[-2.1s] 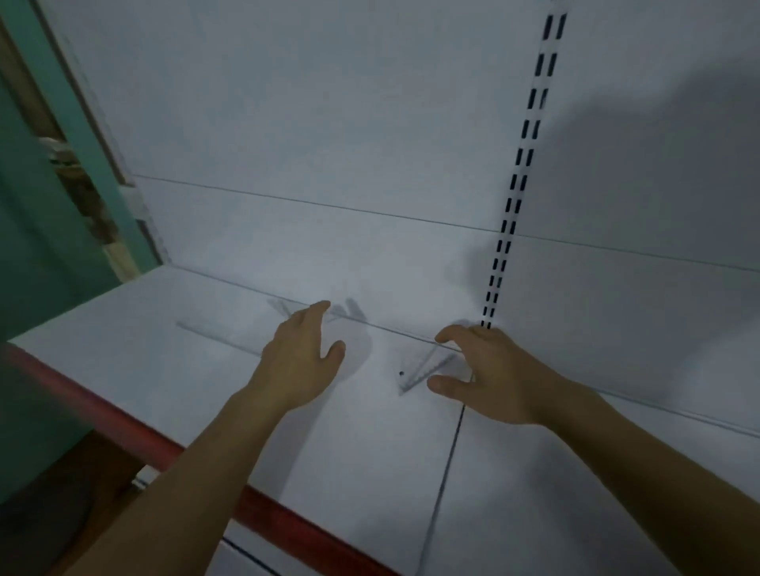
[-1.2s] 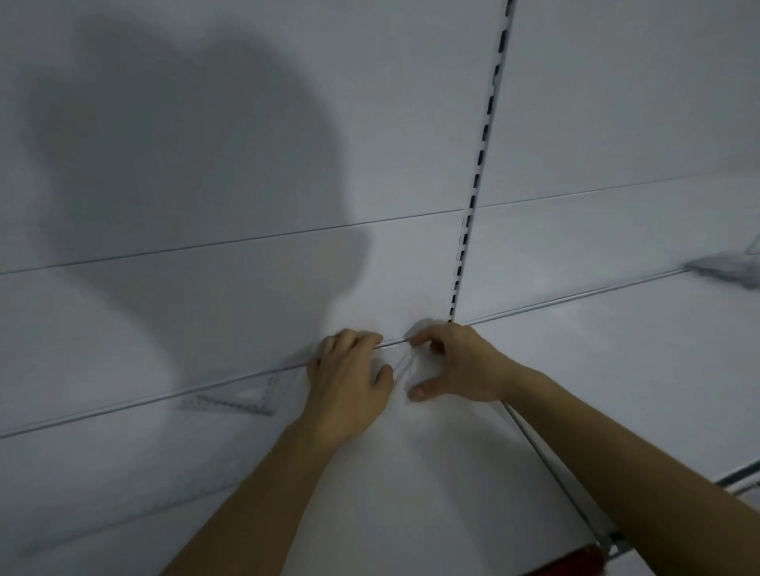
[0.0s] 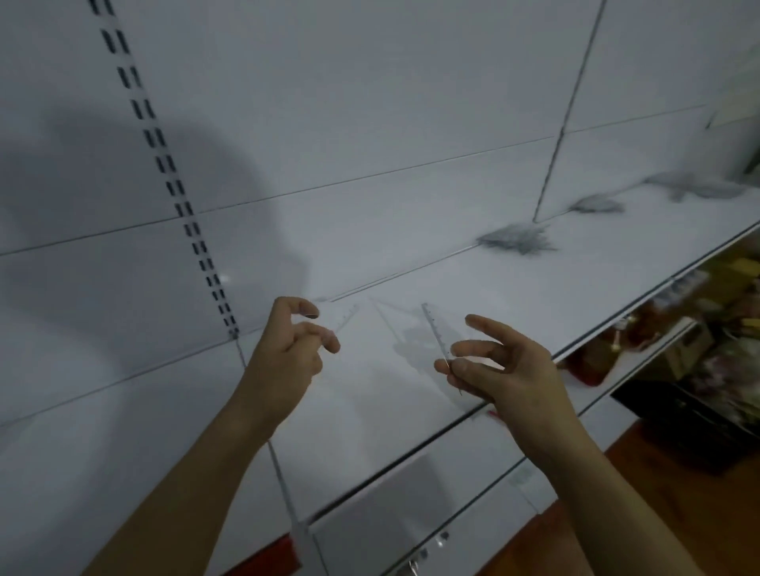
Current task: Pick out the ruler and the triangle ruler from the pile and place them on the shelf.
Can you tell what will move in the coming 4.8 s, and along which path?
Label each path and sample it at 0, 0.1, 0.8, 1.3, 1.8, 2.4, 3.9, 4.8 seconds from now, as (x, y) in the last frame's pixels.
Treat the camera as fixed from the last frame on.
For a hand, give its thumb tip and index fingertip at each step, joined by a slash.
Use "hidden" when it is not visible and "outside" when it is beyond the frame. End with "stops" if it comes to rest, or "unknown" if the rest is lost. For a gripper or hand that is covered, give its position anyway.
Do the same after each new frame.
clear triangle ruler: (418, 333) (485, 320) (735, 278) (595, 229) (530, 222) hidden hidden hidden
clear triangle ruler: (332, 318) (390, 305) (571, 243) (509, 228) (503, 232) hidden hidden hidden
left hand: (312, 340)/(319, 316) (371, 343)/(383, 311) (555, 247)/(565, 252) (500, 226)/(498, 216) (492, 228)/(490, 224) (499, 239)/(491, 230) outside outside
right hand: (452, 362)/(464, 319) (532, 350)/(533, 323) outside (612, 242)/(615, 238) (529, 226)/(540, 224) (627, 259)/(615, 244) outside outside

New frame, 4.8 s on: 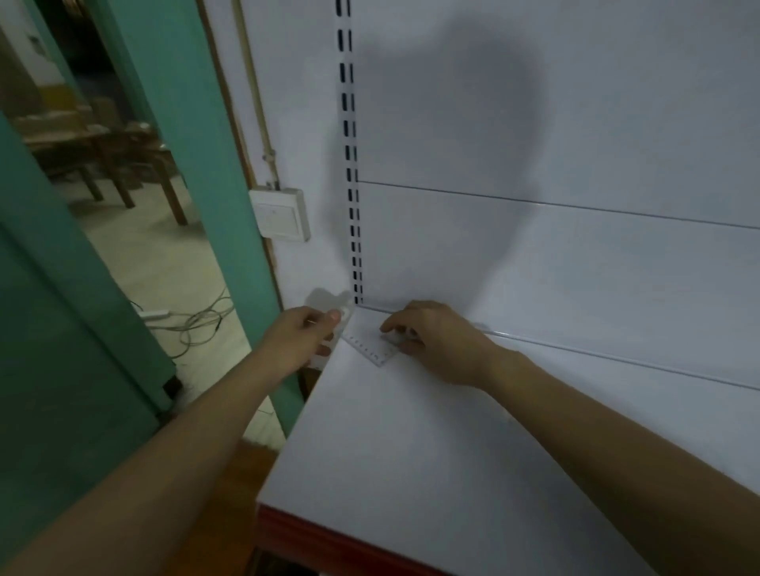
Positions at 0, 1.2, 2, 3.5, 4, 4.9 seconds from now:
small clear triangle ruler: (366, 337) (602, 348) hidden outside outside hidden
narrow clear triangle ruler: (413, 336) (715, 348) hidden hidden outside hidden
left hand: (339, 311)/(331, 321) (549, 323)/(539, 312) unknown
right hand: (399, 343)/(386, 329) outside unknown

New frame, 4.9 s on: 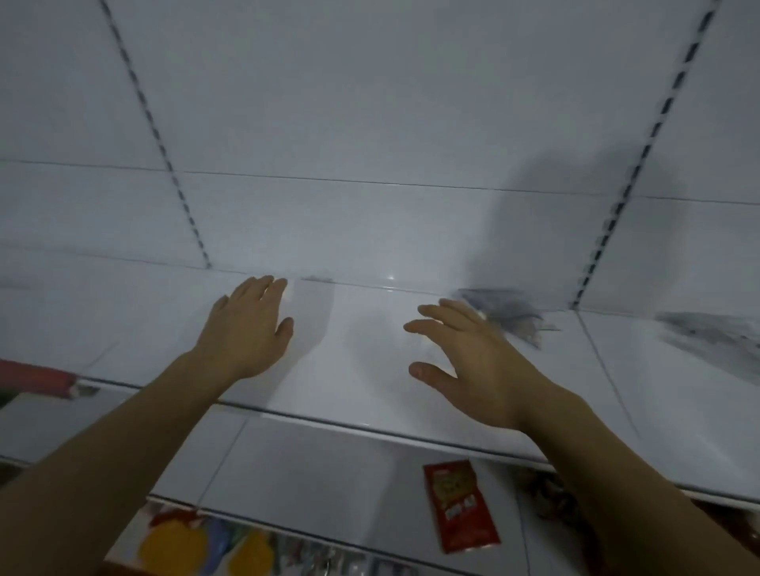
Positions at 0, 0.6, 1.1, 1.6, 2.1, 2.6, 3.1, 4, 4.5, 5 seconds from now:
clear straight stencil ruler: outside outside outside outside outside outside (95, 275) outside outside outside
left hand: (288, 316)/(276, 277) outside outside outside outside outside (17, 223)/(24, 214) (538, 471)/(590, 426) outside outside
right hand: (412, 363)/(405, 322) outside outside outside outside outside (28, 306)/(57, 286) outside outside outside

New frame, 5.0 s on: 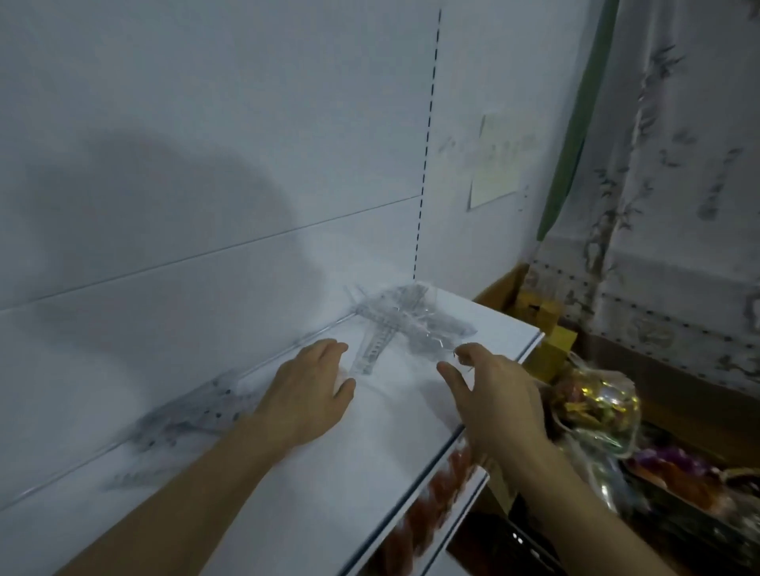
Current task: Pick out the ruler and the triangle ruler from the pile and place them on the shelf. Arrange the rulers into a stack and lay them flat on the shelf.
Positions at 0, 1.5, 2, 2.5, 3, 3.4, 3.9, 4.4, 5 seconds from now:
clear straight stencil ruler: (410, 327) (409, 313) (405, 301) (401, 288) (397, 275) (368, 270) (340, 269) (352, 262) (339, 261)
clear ruler with bold numbers: hidden (416, 329) (416, 329) (416, 329) (416, 329) (416, 329) (416, 329) (411, 328) (409, 313)
left hand: (352, 373)/(344, 337) (338, 306)/(343, 318) (338, 305)/(347, 301) (344, 309)/(353, 307) (343, 294)/(357, 294) (375, 286)/(378, 290) (337, 287)/(345, 273) (342, 271)/(366, 275) (331, 274)/(345, 271)
right hand: (440, 356)/(455, 344) (394, 276)/(389, 275) (372, 317)/(358, 295) (369, 315)/(360, 296) (376, 261)/(369, 261) (367, 256)/(361, 252) (365, 327)/(357, 300) (364, 324)/(352, 302) (365, 303)/(360, 302)

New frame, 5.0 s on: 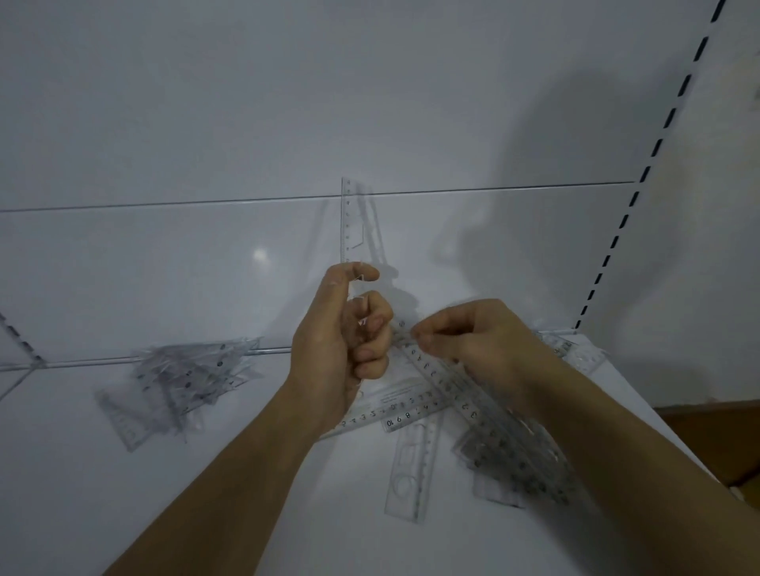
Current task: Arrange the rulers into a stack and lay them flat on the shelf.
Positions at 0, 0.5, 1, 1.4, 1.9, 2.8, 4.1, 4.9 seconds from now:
clear straight stencil ruler: (355, 261) (385, 281) hidden hidden hidden hidden hidden hidden
clear ruler with bold numbers: (457, 394) (428, 341) (369, 306) (342, 290) (341, 294) (340, 292) (362, 294) (366, 268)
clear ruler with bold numbers: (380, 410) (380, 410) (380, 410) (374, 400) (417, 271) (345, 284) (365, 297) hidden
short clear stencil ruler: (414, 461) (414, 461) (414, 461) (414, 461) (414, 461) (414, 461) (399, 436) (413, 258)
left hand: (354, 276)/(379, 279) (378, 286)/(420, 311) (353, 265)/(400, 309) (315, 247)/(368, 292) (319, 255)/(373, 297) (329, 258)/(377, 274) (348, 263)/(400, 281) (412, 289)/(406, 280)
right hand: (418, 338)/(412, 333) (440, 283)/(437, 273) (415, 324)/(407, 322) (411, 369)/(407, 373) (423, 301)/(421, 300) (425, 387)/(403, 383) (455, 371)/(418, 360) (419, 331)/(416, 330)

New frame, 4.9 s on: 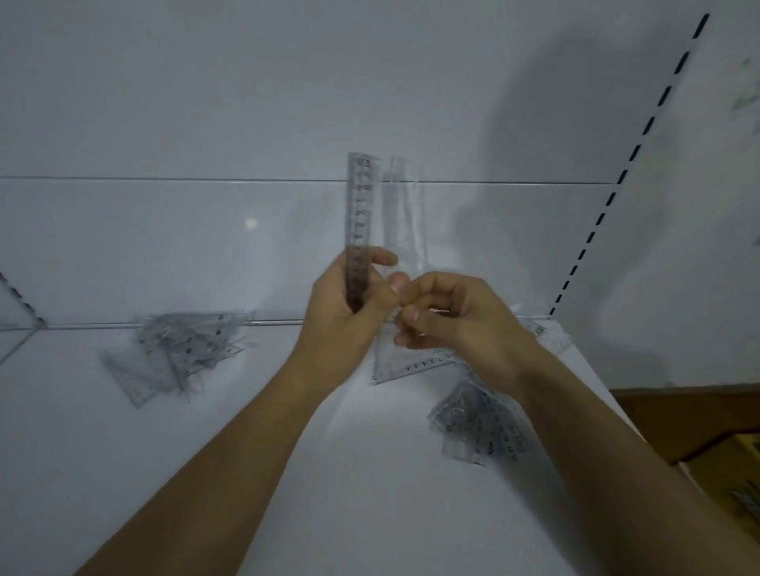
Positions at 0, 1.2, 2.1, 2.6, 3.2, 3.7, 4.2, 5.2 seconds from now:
clear ruler with bold numbers: (360, 255) (345, 282) (339, 274) (336, 271) hidden hidden hidden hidden
short clear stencil ruler: (404, 243) (346, 224) hidden hidden hidden hidden hidden hidden
clear ruler with bold numbers: (427, 360) (427, 360) (407, 351) (449, 284) (413, 301) (382, 281) (383, 273) (389, 281)
clear straight ruler: hidden (441, 285) (348, 244) (346, 248) hidden hidden hidden hidden
thin clear straight ruler: hidden hidden hidden (433, 363) (433, 363) (438, 352) (448, 348) (402, 272)
left hand: (401, 274)/(396, 265) (338, 247)/(376, 272) (339, 262)/(367, 280) (333, 263)/(367, 289) (400, 285)/(431, 324) (380, 282)/(396, 304) (376, 281)/(402, 306) (404, 293)/(409, 307)
right hand: (405, 312)/(403, 310) (443, 287)/(440, 288) (407, 355)/(404, 334) (443, 272)/(441, 264) (427, 268)/(443, 273) (409, 360)/(421, 315) (437, 321)/(432, 311) (430, 351)/(445, 319)

